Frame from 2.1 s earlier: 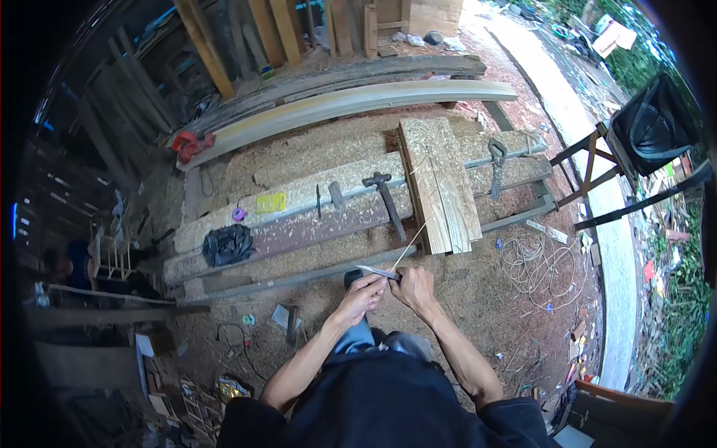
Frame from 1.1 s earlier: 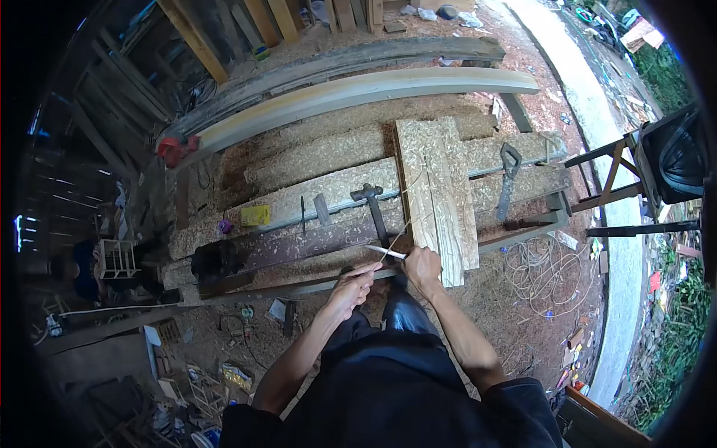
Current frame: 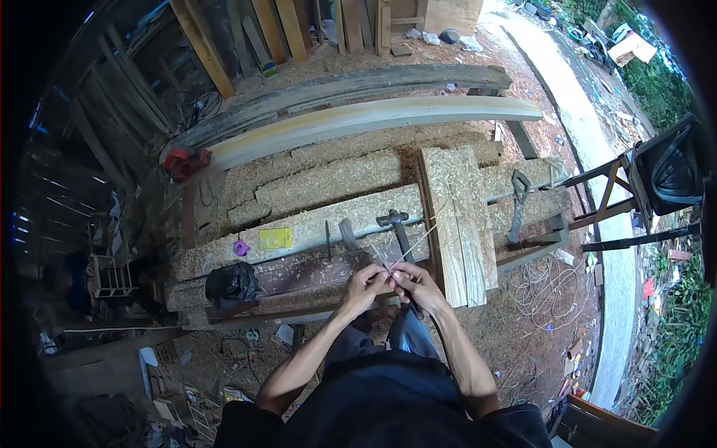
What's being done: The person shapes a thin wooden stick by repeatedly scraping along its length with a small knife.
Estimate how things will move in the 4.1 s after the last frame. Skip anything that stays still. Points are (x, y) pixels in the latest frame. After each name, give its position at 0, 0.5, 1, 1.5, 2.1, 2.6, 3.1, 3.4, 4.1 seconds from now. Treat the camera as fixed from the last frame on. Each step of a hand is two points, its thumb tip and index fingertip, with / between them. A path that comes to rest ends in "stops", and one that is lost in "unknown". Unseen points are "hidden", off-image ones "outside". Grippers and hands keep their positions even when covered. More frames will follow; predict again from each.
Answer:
thin wooden stick: (412, 249) (394, 259) (407, 269) (408, 282) (407, 278) (420, 281) (402, 294) (408, 283) (422, 302)
small knife with dark handle: (395, 278) (379, 284) (385, 295) (437, 288) (430, 295) (414, 305) (444, 287) (428, 300) (462, 311)
left hand: (385, 275)/(389, 274) (361, 284)/(361, 286) (373, 292)/(373, 295) (375, 301)/(375, 301) (378, 304)/(378, 306) (390, 307)/(388, 308) (369, 314)/(369, 315) (379, 307)/(379, 308) (388, 314)/(388, 315)
right hand: (396, 272)/(388, 266) (375, 279)/(372, 286) (383, 290)/(383, 289) (432, 274)/(430, 276) (432, 290)/(427, 283) (413, 297)/(410, 295) (441, 279)/(436, 276) (430, 288)/(422, 285) (458, 289)/(453, 291)

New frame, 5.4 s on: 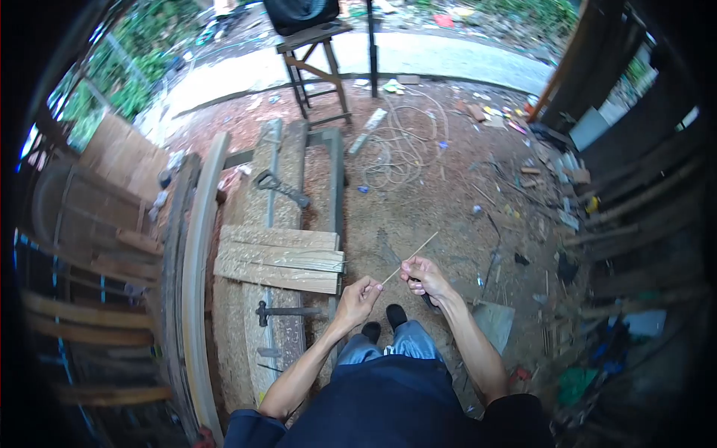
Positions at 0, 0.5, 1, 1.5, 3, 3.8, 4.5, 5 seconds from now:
thin wooden stick: (408, 259) (448, 314) (504, 363) (513, 379) (472, 413) (458, 401) (467, 411) (440, 433)
small knife with dark handle: (412, 280) (456, 320) (525, 372) (515, 398) (476, 420) (461, 409) (455, 410) (457, 433)
left hand: (381, 287)/(378, 291) (414, 326)/(409, 326) (479, 366)/(474, 363) (498, 379)/(493, 379) (461, 407)/(459, 408) (452, 397)/(449, 397) (448, 403)/(445, 401) (433, 406)/(430, 403)
right hand: (405, 265)/(405, 267) (457, 313)/(454, 316) (532, 364)/(526, 368) (523, 394)/(520, 384) (482, 418)/(480, 415) (467, 408)/(466, 406) (460, 409)/(457, 407) (468, 428)/(463, 428)

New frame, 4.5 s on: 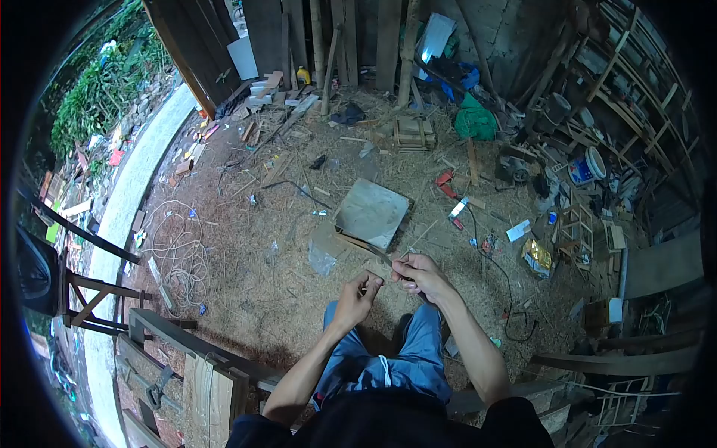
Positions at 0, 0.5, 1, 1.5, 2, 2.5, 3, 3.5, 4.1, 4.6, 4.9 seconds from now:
thin wooden stick: (406, 251) (444, 296) (393, 270) (393, 268) (413, 297) (448, 285) (404, 282) (422, 275) (421, 293) (443, 306) (485, 292)
small knife with dark handle: (398, 270) (450, 268) (431, 284) (390, 296) (427, 288) (467, 281) (413, 280) (413, 297) (443, 293) (455, 293) (497, 278)
left hand: (380, 281)/(380, 284) (380, 305)/(378, 308) (382, 287)/(383, 285) (368, 298)/(373, 297) (391, 310)/(397, 315) (365, 296)/(371, 299) (381, 300)/(384, 303) (387, 309)/(390, 310) (393, 313)/(395, 313) (386, 322)/(389, 319) (365, 317)/(368, 317)
right hand: (397, 263)/(395, 267) (443, 249)/(442, 258) (428, 280)/(424, 269) (384, 283)/(384, 282) (425, 282)/(425, 286) (465, 261)/(461, 264) (410, 276)/(407, 282) (410, 292)/(409, 292) (444, 281)/(441, 284) (450, 275)/(445, 282) (497, 258)/(491, 261)

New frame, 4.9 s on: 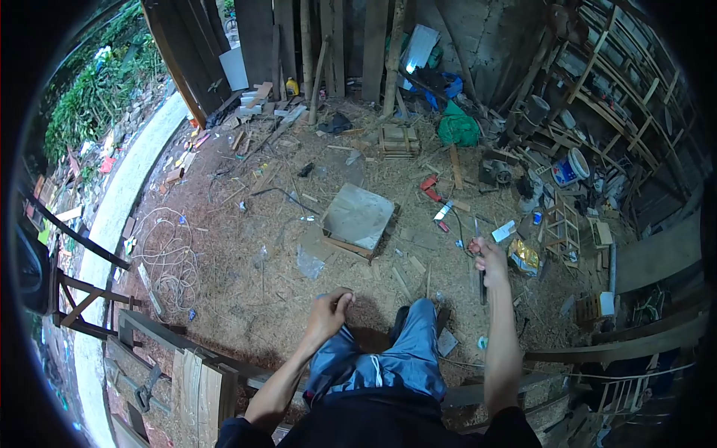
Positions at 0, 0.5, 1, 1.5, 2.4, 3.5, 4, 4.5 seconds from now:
thin wooden stick: (469, 272) (408, 271) (376, 295) (388, 250) (407, 288) (417, 268) (388, 279) (410, 263)
small knife with dark handle: (481, 258) (411, 282) (463, 261) (432, 269) (437, 276) (405, 292) (459, 272) (416, 278)
left hand: (353, 294)/(355, 296) (378, 303)/(383, 308) (358, 309)/(360, 314) (369, 283)/(374, 286) (384, 301)/(388, 307) (390, 296)/(394, 303) (370, 303)/(375, 309) (382, 296)/(383, 297)
right hand: (479, 238)/(474, 242) (410, 275)/(407, 280) (461, 244)/(454, 248) (426, 267)/(425, 262) (431, 263)/(429, 267) (401, 284)/(399, 284) (458, 246)/(455, 252) (414, 270)/(409, 272)

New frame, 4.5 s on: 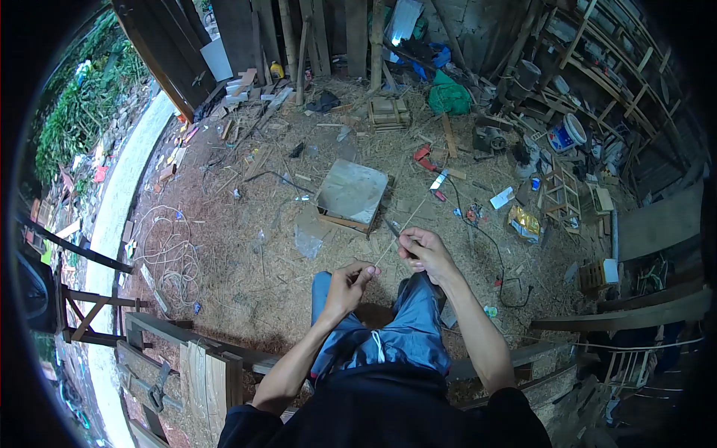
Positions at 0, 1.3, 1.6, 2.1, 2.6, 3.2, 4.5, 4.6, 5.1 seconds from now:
thin wooden stick: (400, 231) (395, 233) (403, 238) (381, 262) (368, 237) (386, 237) (373, 218) (376, 219) (392, 215)
small knife with dark handle: (407, 246) (406, 251) (413, 246) (425, 241) (373, 252) (389, 247) (404, 219) (404, 219) (400, 224)
left hand: (373, 267)/(375, 268) (368, 270)/(375, 273) (374, 273)/(379, 278) (359, 284)/(363, 288) (348, 273)/(354, 274) (366, 257)/(365, 256) (370, 231)/(373, 230) (373, 233)/(375, 232) (374, 243)/(375, 240)
right hand: (403, 237)/(399, 240) (405, 240)/(400, 243) (408, 234)/(403, 241) (422, 217)/(417, 224) (370, 245)/(364, 242) (386, 238)/(385, 240) (403, 211)/(398, 205) (403, 211)/(397, 201) (396, 220)/(388, 211)

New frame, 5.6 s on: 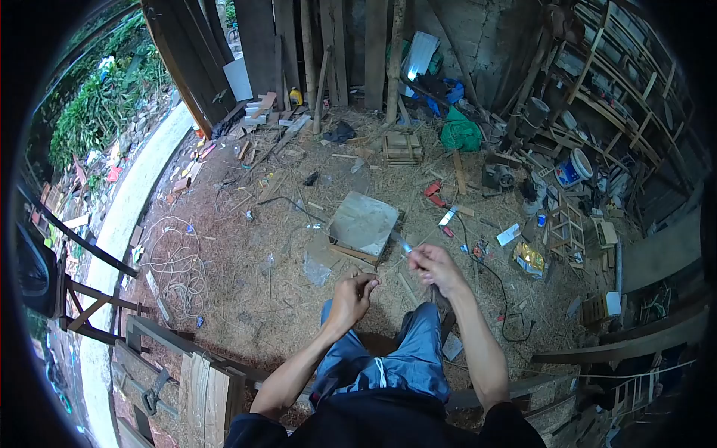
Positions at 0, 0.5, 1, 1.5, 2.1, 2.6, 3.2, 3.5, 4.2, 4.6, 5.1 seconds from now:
thin wooden stick: (395, 267) (393, 269) (358, 262) (360, 230) (434, 283) (399, 264) (415, 251) (405, 281) (410, 266) (391, 280) (415, 247)
small knife with dark handle: (417, 261) (406, 263) (459, 249) (409, 277) (436, 248) (415, 269) (400, 281) (426, 276) (413, 274) (467, 250) (398, 286)
left hand: (377, 285)/(377, 282) (377, 287)/(381, 277) (348, 280)/(348, 270) (381, 261)/(383, 259) (343, 284)/(350, 281) (382, 281)/(388, 282) (384, 287)/(391, 290) (386, 292)/(392, 296) (387, 286)/(394, 292) (365, 301)/(372, 305) (385, 283)/(391, 288)
right hand: (412, 256)/(411, 260) (409, 259)/(407, 259) (456, 237)/(454, 240) (396, 283)/(397, 276) (433, 254)/(431, 247) (414, 270)/(409, 268) (403, 275)/(399, 278) (418, 260)/(414, 267) (408, 268)/(409, 275) (460, 234)/(452, 243) (399, 281)/(393, 284)

